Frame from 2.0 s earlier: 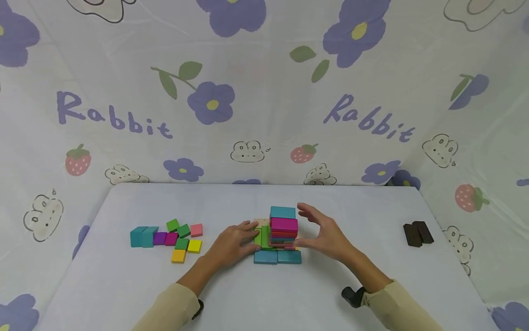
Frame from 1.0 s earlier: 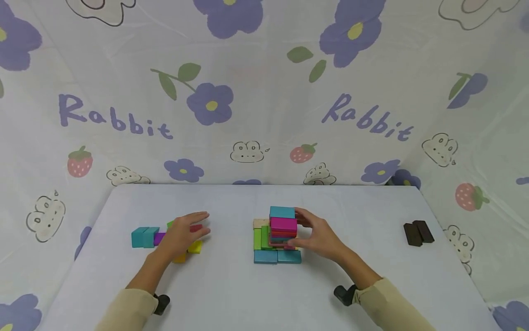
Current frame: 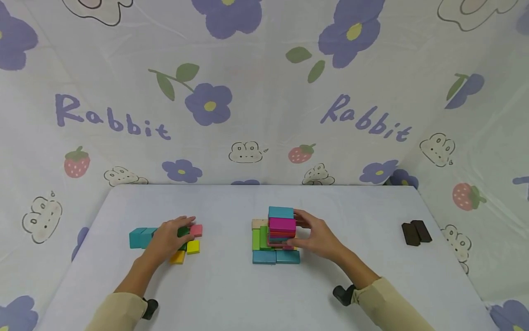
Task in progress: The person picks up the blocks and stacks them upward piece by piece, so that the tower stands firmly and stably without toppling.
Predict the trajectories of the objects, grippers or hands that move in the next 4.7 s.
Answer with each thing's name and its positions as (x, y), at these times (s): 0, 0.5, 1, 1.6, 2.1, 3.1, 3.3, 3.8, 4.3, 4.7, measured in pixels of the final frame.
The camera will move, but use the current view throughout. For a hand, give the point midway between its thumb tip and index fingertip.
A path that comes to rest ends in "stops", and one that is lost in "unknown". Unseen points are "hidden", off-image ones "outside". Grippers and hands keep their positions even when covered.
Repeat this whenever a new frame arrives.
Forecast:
pink square block: (196, 230) (220, 216) (270, 208) (284, 209) (288, 210) stops
left hand: (206, 221) (227, 208) (271, 200) (285, 202) (289, 202) (258, 200) (236, 204) (207, 231) (203, 238) (204, 237)

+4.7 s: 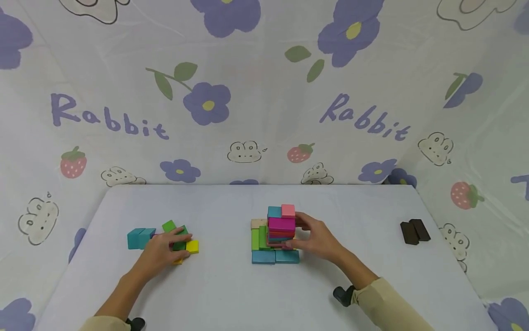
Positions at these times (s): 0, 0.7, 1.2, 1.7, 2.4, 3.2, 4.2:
yellow square block: (193, 246) (224, 233) (257, 222) (273, 223) (280, 223) (283, 222) (288, 222)
left hand: (203, 237) (231, 225) (261, 215) (276, 217) (281, 216) (283, 214) (286, 212)

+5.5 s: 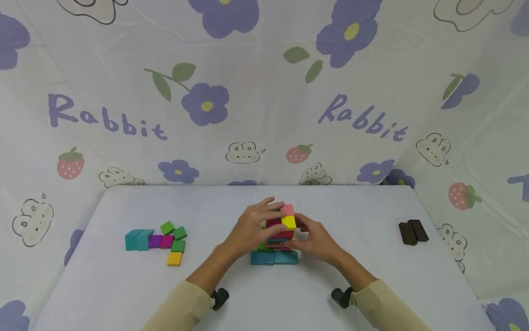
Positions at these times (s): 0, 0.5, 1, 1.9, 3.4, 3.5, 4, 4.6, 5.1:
orange square block: (174, 259) (174, 259) (174, 259) (175, 258) (248, 214) (254, 212) (269, 209) stops
left hand: (289, 216) (265, 208) (200, 229) (185, 248) (252, 206) (257, 204) (271, 203) (275, 204) (249, 204)

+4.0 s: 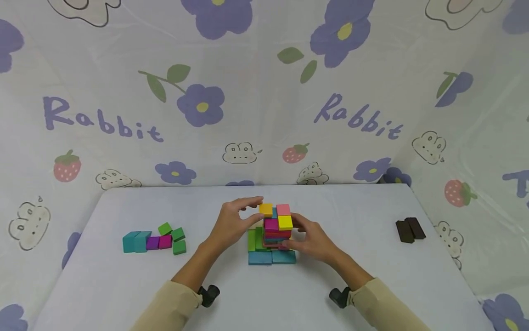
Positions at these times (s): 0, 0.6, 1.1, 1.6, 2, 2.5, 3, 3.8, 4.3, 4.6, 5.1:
dark green square block: (178, 234) (178, 234) (178, 234) (178, 234) (178, 234) (177, 233) (178, 232) (190, 226) (228, 221) (246, 224) (260, 228)
left hand: (268, 203) (272, 204) (246, 204) (196, 218) (187, 224) (188, 226) (189, 226) (203, 219) (238, 214) (253, 214) (265, 216)

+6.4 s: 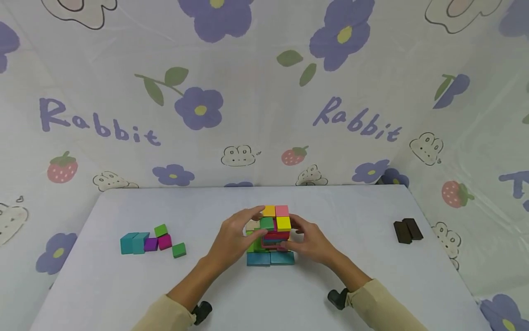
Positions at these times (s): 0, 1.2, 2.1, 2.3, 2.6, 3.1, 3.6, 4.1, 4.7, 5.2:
dark green square block: (179, 250) (179, 250) (179, 250) (182, 249) (200, 239) (248, 212) (273, 211) (282, 211) stops
left hand: (271, 214) (213, 219) (190, 242) (193, 240) (209, 230) (252, 206) (276, 205) (284, 205) (284, 206) (253, 201)

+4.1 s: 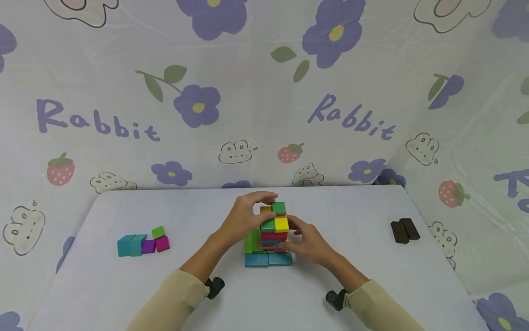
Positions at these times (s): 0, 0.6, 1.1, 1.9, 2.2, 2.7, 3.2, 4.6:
light green square block: (158, 233) (158, 233) (158, 233) (158, 233) (158, 233) (159, 231) (159, 229) (256, 214)
left hand: (281, 202) (281, 203) (250, 198) (171, 221) (169, 224) (170, 223) (172, 221) (262, 207)

